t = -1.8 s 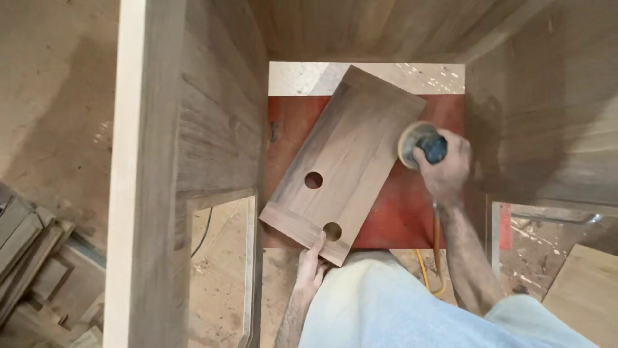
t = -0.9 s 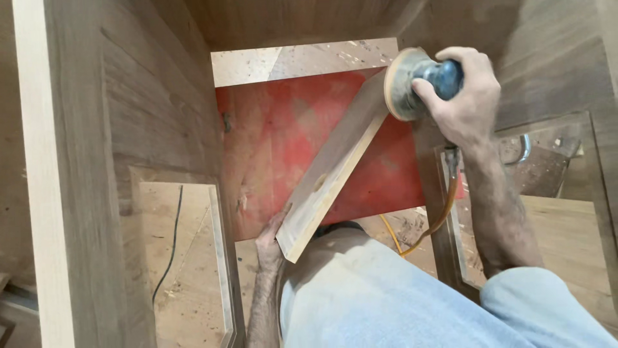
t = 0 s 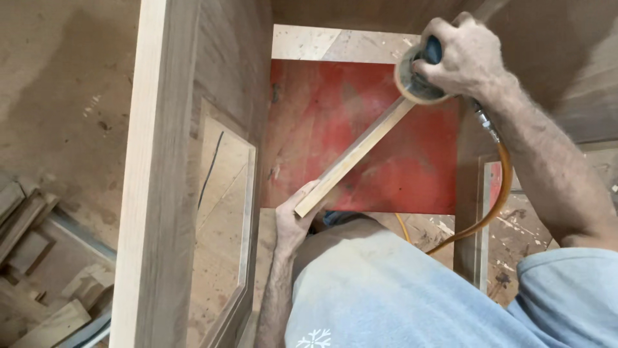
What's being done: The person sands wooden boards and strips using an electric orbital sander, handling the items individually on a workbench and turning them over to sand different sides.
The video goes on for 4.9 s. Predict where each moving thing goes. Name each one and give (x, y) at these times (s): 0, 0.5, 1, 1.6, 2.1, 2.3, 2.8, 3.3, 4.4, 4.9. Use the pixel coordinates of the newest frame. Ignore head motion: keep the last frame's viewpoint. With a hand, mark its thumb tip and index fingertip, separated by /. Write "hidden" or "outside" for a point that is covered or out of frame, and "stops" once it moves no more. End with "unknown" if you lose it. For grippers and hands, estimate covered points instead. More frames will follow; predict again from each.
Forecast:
wooden board with two round holes: (377, 130) (387, 116) (387, 116) (390, 111) (393, 104) (340, 159) (393, 111) (379, 119) (395, 105) (361, 138)
blue orbital sander with orange hose: (426, 69) (319, 161) (315, 176) (305, 181) (343, 148) (363, 129) (304, 182) (412, 75) (339, 136) (377, 96)
left hand: (325, 200)/(317, 183) (323, 198)/(314, 185) (319, 199)/(313, 187) (317, 201)/(312, 191) (322, 197)/(314, 180) (320, 198)/(312, 180) (311, 206)/(310, 192) (321, 196)/(313, 177) (331, 190)/(317, 176) (328, 187)/(318, 174)
right hand: (414, 67)/(429, 38) (317, 174)/(313, 153) (313, 192)/(308, 173) (302, 198)/(299, 181) (339, 158)/(343, 139) (353, 139)/(363, 118) (292, 198)/(296, 189) (405, 78)/(423, 52) (335, 152)/(335, 135) (368, 105)/(375, 85)

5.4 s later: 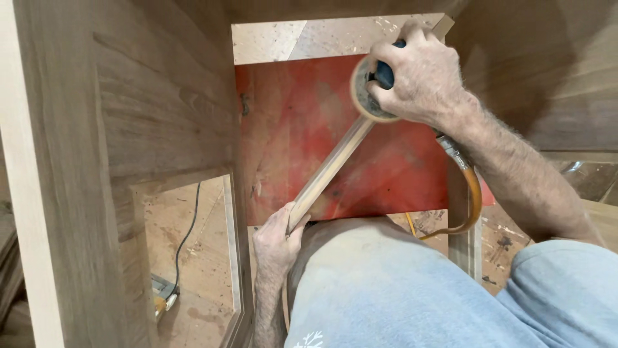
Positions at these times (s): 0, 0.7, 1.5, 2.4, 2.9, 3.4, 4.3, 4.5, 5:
wooden board with two round holes: (362, 128) (382, 102) (375, 101) (339, 162) (357, 133) (350, 141) (364, 116) (360, 126) (407, 106)
blue orbital sander with orange hose: (380, 83) (432, 29) (441, 17) (352, 124) (302, 194) (274, 232) (512, 155) (522, 166) outside
left hand: (308, 215)/(294, 203) (308, 218)/(295, 205) (307, 220)/(295, 209) (299, 239)/(288, 223) (296, 239)/(285, 227) (294, 235)/(287, 226) (394, 97)/(367, 72) (381, 92)/(369, 72) (349, 177)/(327, 157)
right hand: (371, 86)/(377, 61) (425, 24)/(434, 4) (435, 12)/outside (345, 130)/(350, 105) (303, 206)/(300, 190) (275, 248)/(269, 234) (492, 162)/(559, 143) (513, 167)/(571, 150) outside

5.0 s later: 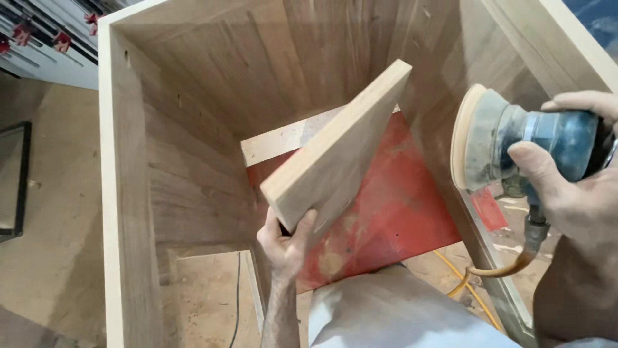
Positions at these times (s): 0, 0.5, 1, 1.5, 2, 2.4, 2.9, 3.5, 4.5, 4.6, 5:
wooden board with two round holes: (336, 155) (320, 194) (309, 208) (296, 223) (275, 258) (273, 260) (276, 268) (277, 254) (301, 217) (305, 214) (279, 233)
blue orbital sander with orange hose: (521, 142) (390, 110) (331, 130) (304, 165) (244, 242) (258, 235) (242, 255) (253, 221) (326, 147) (336, 137) (280, 186)
left hand: (310, 213)/(295, 204) (294, 247)/(277, 248) (290, 250)/(270, 233) (291, 248)/(271, 232) (294, 251)/(278, 245) (293, 256)/(276, 257) (289, 257)/(277, 255) (295, 254)/(278, 246) (286, 254)/(267, 238) (287, 254)/(267, 240) (286, 247)/(266, 234)
right hand: (513, 140)/(554, 103) (362, 116)/(389, 76) (309, 145)/(328, 111) (295, 178)/(296, 140) (241, 249)/(235, 217) (250, 248)/(246, 207) (236, 259)/(233, 227) (248, 235)/(247, 197) (311, 157)/(323, 128) (319, 145)/(334, 115) (272, 197)/(285, 162)

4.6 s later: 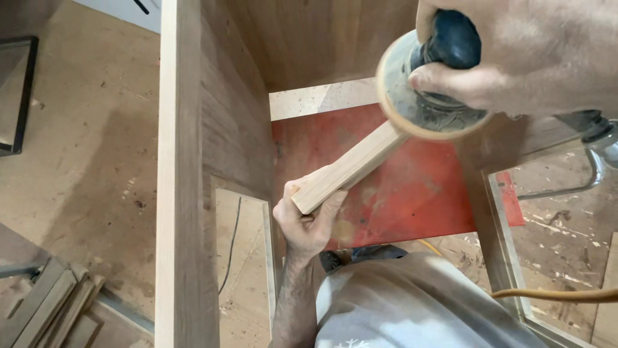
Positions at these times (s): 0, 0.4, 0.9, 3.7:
wooden board with two round holes: (367, 158) (334, 174) (321, 183) (407, 154)
blue orbital sander with orange hose: (437, 72) (373, 111) (360, 107) (487, 62)
left hand: (341, 194)/(320, 179) (340, 188)/(319, 173) (340, 192)/(317, 183) (405, 190)/(365, 180)
right hand: (414, 79)/(442, 46) (362, 121)/(385, 85) (341, 104)/(356, 75) (586, 85)/(601, 58)

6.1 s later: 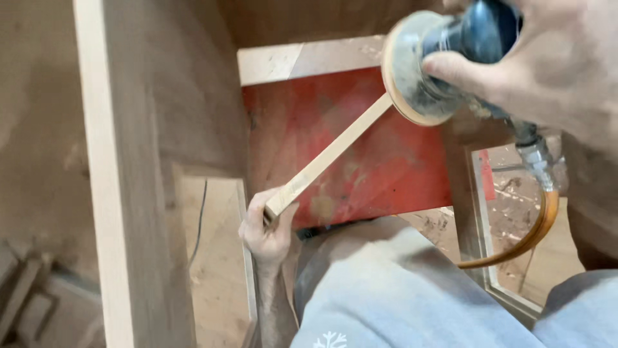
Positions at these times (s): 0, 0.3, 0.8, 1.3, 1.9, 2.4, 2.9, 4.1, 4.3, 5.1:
wooden board with two round holes: (352, 133) (340, 148) (306, 188) (350, 136) (352, 133) (359, 128) (359, 130) (365, 130) (365, 128) (363, 133)
blue orbital sander with orange hose: hidden (367, 127) (323, 163) (274, 204) (268, 206) (264, 205) (288, 183) (257, 209) (279, 193) (442, 54)
left hand: (293, 203)/(279, 193) (285, 215)/(274, 206) (288, 219)/(274, 208) (286, 221)/(272, 207) (286, 217)/(277, 214) (286, 218)/(276, 211) (290, 217)/(276, 207) (279, 227)/(276, 225) (289, 222)/(277, 208) (292, 221)/(280, 209)

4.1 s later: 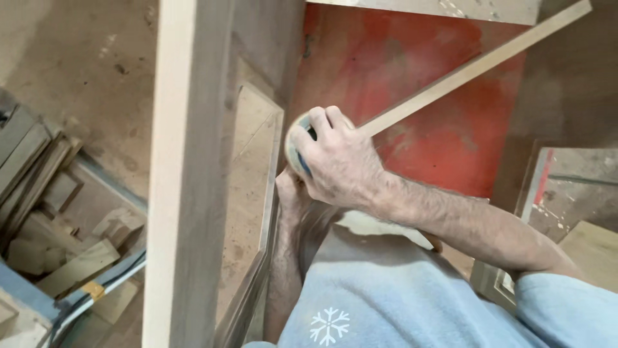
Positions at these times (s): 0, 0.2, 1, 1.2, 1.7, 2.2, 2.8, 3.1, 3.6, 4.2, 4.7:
wooden board with two round holes: (439, 89) (444, 85) (444, 89) (453, 87) (469, 79) (418, 105) (440, 88) (439, 89) (443, 89) (394, 114) (445, 92)
blue orbital sander with orange hose: (309, 140) (337, 129) outside (603, 1) (547, 15) (465, 60) (361, 118) (326, 135) (335, 128) (444, 76) (546, 26)
left hand: (312, 170)/(310, 167) (326, 167)/(319, 149) (334, 166)/(325, 149) (342, 162)/(333, 143) (345, 163)/(343, 146) (342, 162)/(335, 146) (334, 165)/(323, 148) (331, 167)/(322, 150) (332, 165)/(323, 154) (346, 162)/(331, 146) (343, 166)/(335, 157)
right hand: (305, 164)/(306, 140) (330, 143)/(339, 124) (606, 0)/outside (601, 1)/outside (534, 15)/outside (451, 65)/(474, 37) (348, 126)/(359, 104) (317, 146)/(325, 127) (331, 143)/(330, 119) (433, 87)/(447, 63) (528, 32)/outside

